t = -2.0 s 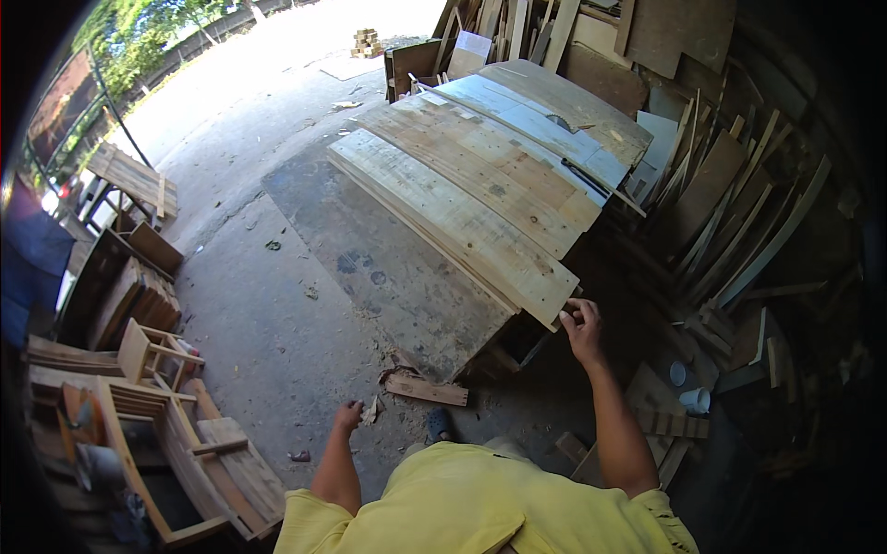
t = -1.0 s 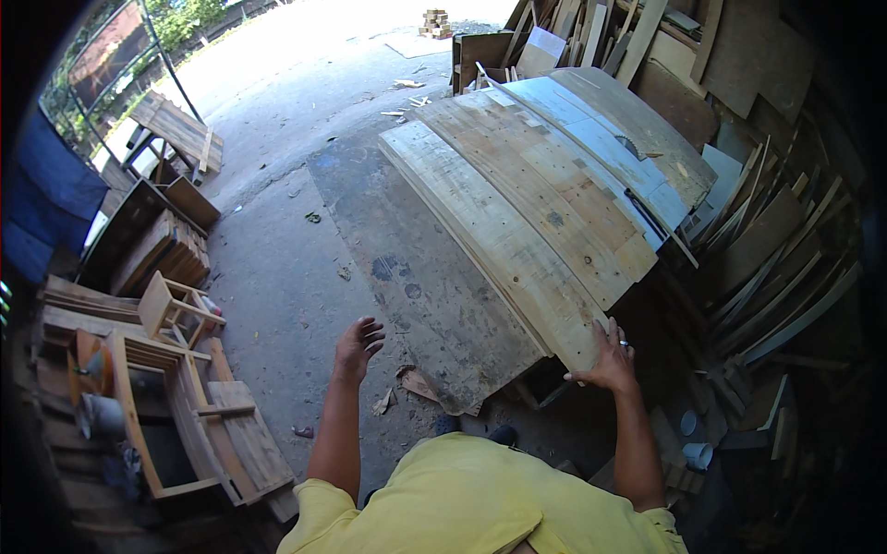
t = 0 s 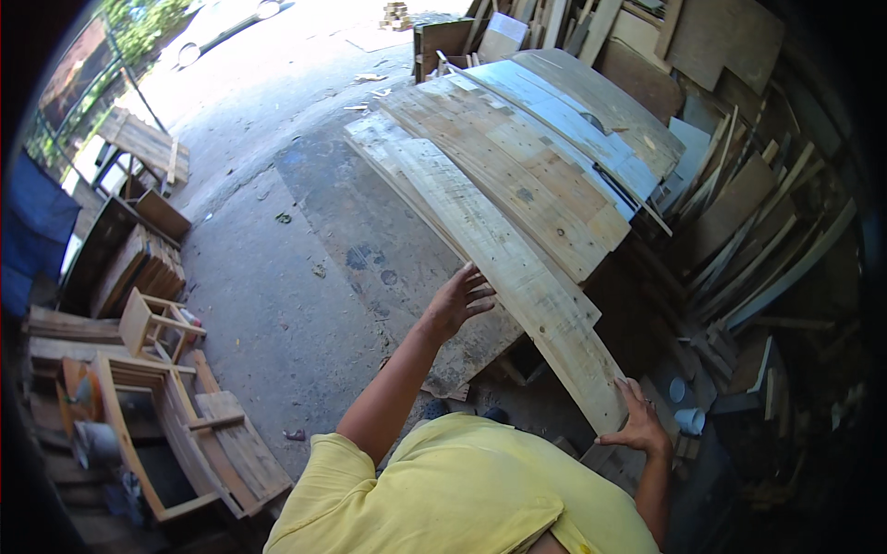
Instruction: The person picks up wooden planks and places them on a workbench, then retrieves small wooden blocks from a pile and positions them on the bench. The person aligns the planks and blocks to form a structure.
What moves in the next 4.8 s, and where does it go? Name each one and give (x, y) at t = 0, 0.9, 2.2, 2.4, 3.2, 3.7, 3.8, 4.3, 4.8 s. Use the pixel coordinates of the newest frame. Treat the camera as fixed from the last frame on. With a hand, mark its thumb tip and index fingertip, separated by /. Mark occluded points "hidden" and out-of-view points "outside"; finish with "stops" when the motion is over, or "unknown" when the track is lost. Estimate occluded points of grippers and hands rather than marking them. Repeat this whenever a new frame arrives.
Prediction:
wide pale wooden plank: (520, 270) (529, 343) outside outside hidden hidden outside outside outside
left hand: (469, 268)/(485, 269) (481, 288)/(518, 291) (661, 519)/(659, 527) outside outside outside outside outside outside
right hand: (601, 444)/(621, 381) (607, 497)/(631, 483) outside outside unknown

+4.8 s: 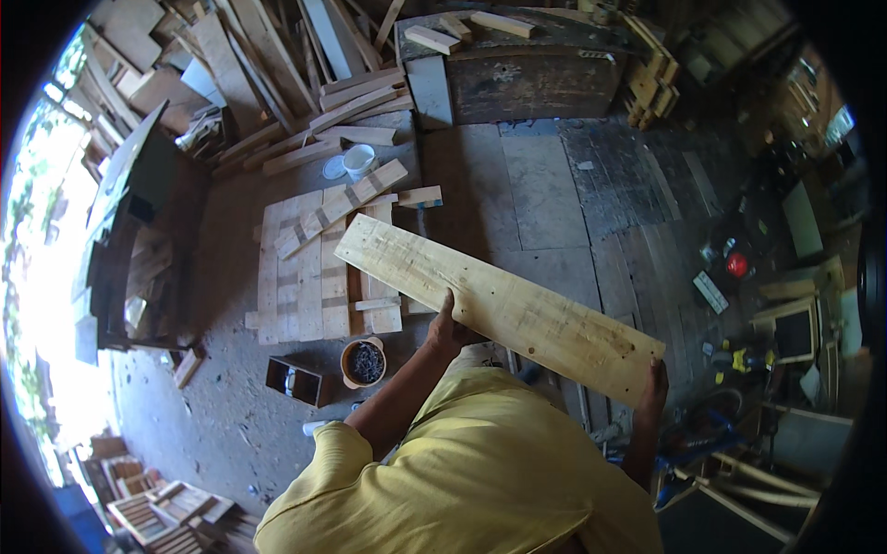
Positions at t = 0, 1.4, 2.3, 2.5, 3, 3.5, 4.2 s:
wide pale wooden plank: (496, 305) (451, 194) (441, 236) (453, 224) (452, 210) (443, 211) (435, 227)
medium-width plank with dark stripes: (342, 208) (342, 208) (341, 211) (344, 223) (342, 212) (328, 156) (340, 133)
left hand: (447, 297)/(468, 299) (448, 197)/(450, 202) (434, 230)/(437, 237) (442, 217)/(445, 224) (442, 204)/(446, 208) (430, 202)/(435, 209) (421, 219)/(428, 222)
right hand: (658, 363)/(648, 356) (495, 114)/(498, 123) (395, 159)/(397, 158) (387, 174)/(387, 168) (373, 164)/(383, 163) (369, 121)/(377, 125) (378, 104)/(384, 102)

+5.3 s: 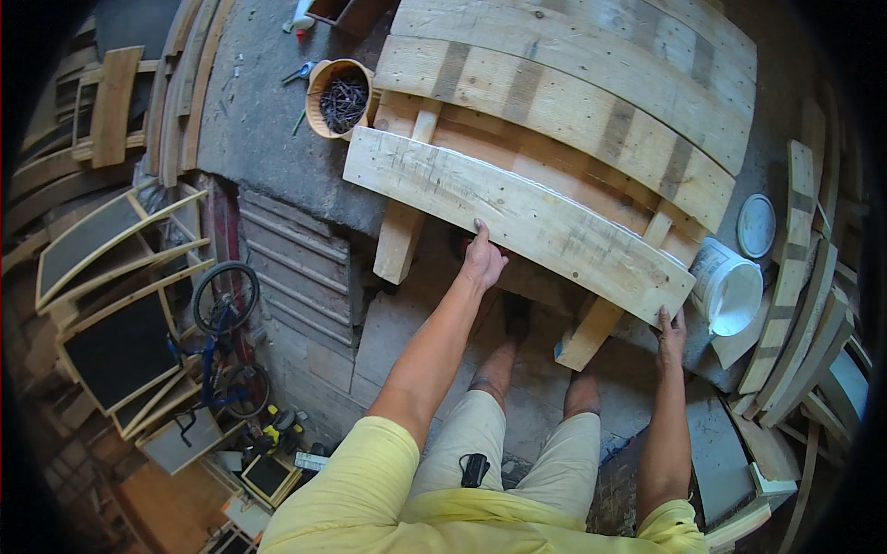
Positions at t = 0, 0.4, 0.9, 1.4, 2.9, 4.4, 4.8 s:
left hand: (480, 221)/(500, 219) (494, 226)/(502, 239) (460, 348)/(451, 349) (432, 334)/(427, 336) unknown
right hand: (666, 308)/(670, 299) (670, 309)/(681, 297) (623, 418)/(632, 412) (654, 498)/(654, 493) unknown

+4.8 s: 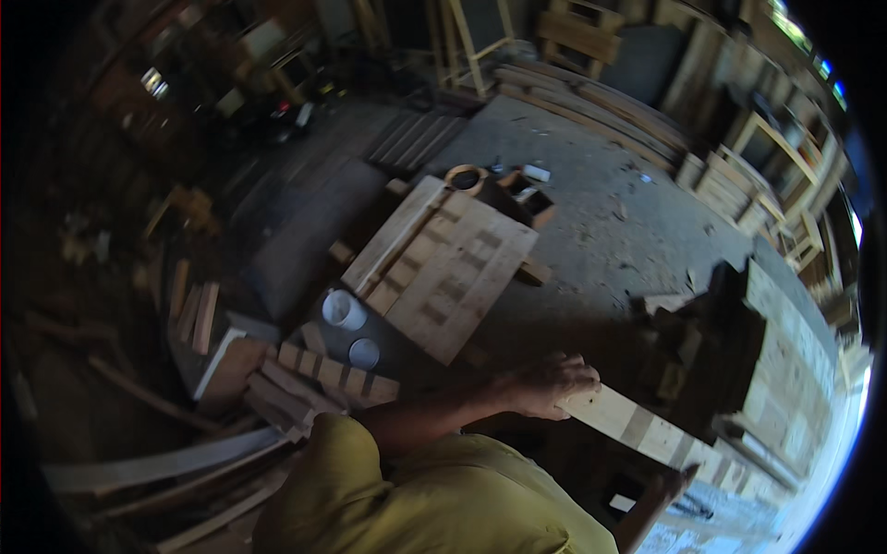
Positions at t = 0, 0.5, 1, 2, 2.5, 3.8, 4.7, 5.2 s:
narrow plank with dark stripes and a knot: (665, 442) (588, 302) (461, 141) (365, 248) (331, 232) (326, 214) (387, 213) (408, 232)
left hand: (564, 412)/(594, 388) (386, 349)/(383, 327) (297, 453)/(302, 456) (212, 330)/(214, 334) (227, 317)/(231, 322) (269, 186)/(268, 189) (419, 144)/(422, 144) (437, 187)/(448, 185)
right hand: (695, 470)/(691, 455) (593, 310)/(611, 294) (460, 159)/(468, 154) (371, 260)/(380, 256) (336, 237)/(346, 234) (319, 213)/(324, 224) (367, 216)/(382, 220) (393, 240)/(405, 241)

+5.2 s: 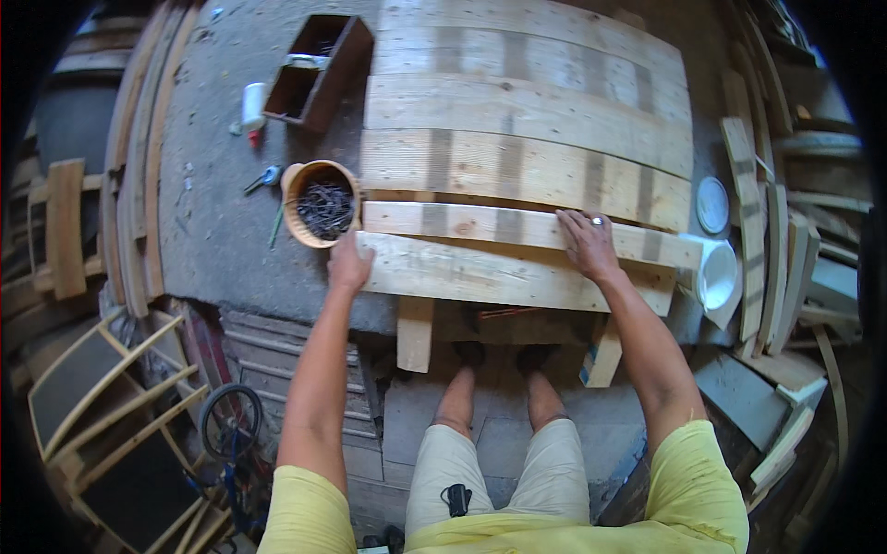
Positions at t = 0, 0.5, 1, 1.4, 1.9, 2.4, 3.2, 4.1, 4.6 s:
narrow plank with dark stripes and a knot: (534, 229) (552, 229) (553, 233) (542, 233) (539, 231) (546, 222) (547, 234) (555, 233) (547, 235)
left hand: (371, 250)/(354, 231) (368, 233)/(350, 225) (363, 233)/(344, 227) (359, 231)/(342, 227) (355, 224)/(337, 224) (353, 200)/(344, 205) (368, 229)/(343, 223) (364, 227)/(340, 226) (362, 226)/(337, 227)
right hand: (572, 250)/(564, 214) (662, 266)/(681, 261) (662, 261)/(676, 256) (661, 263)/(675, 261) (667, 258)/(681, 258) (674, 243)/(684, 238) (663, 260)/(678, 262) stops

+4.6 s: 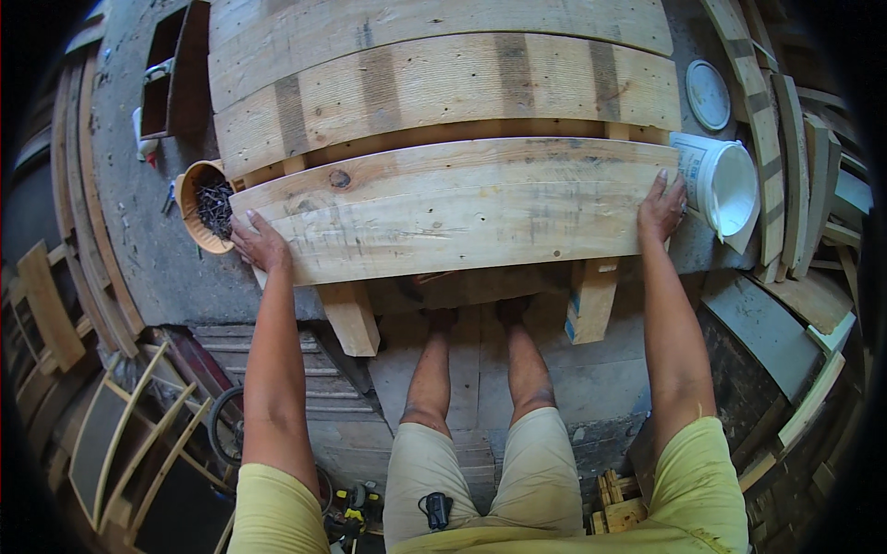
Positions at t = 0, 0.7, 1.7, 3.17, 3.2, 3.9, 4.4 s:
wide pale wooden plank: (457, 233) (464, 227) (476, 228) (443, 234) (429, 238) (341, 270) (341, 270)
narrow plank with dark stripes and a knot: (455, 166) (456, 165) (478, 164) (399, 175) (380, 178) (240, 239) (240, 239)
left hand: (252, 214)/(232, 221) (260, 260)/(270, 254) (256, 254)/(271, 255) (266, 257)/(283, 261) (257, 265)/(273, 267) (321, 473)/(328, 475) (77, 376)/(87, 367)
right hand: (665, 175)/(682, 175) (658, 222)/(651, 225) (658, 222)/(653, 227) (666, 222)/(661, 228) (656, 220)/(653, 227) (390, 362)/(424, 338) (82, 342)/(102, 328)

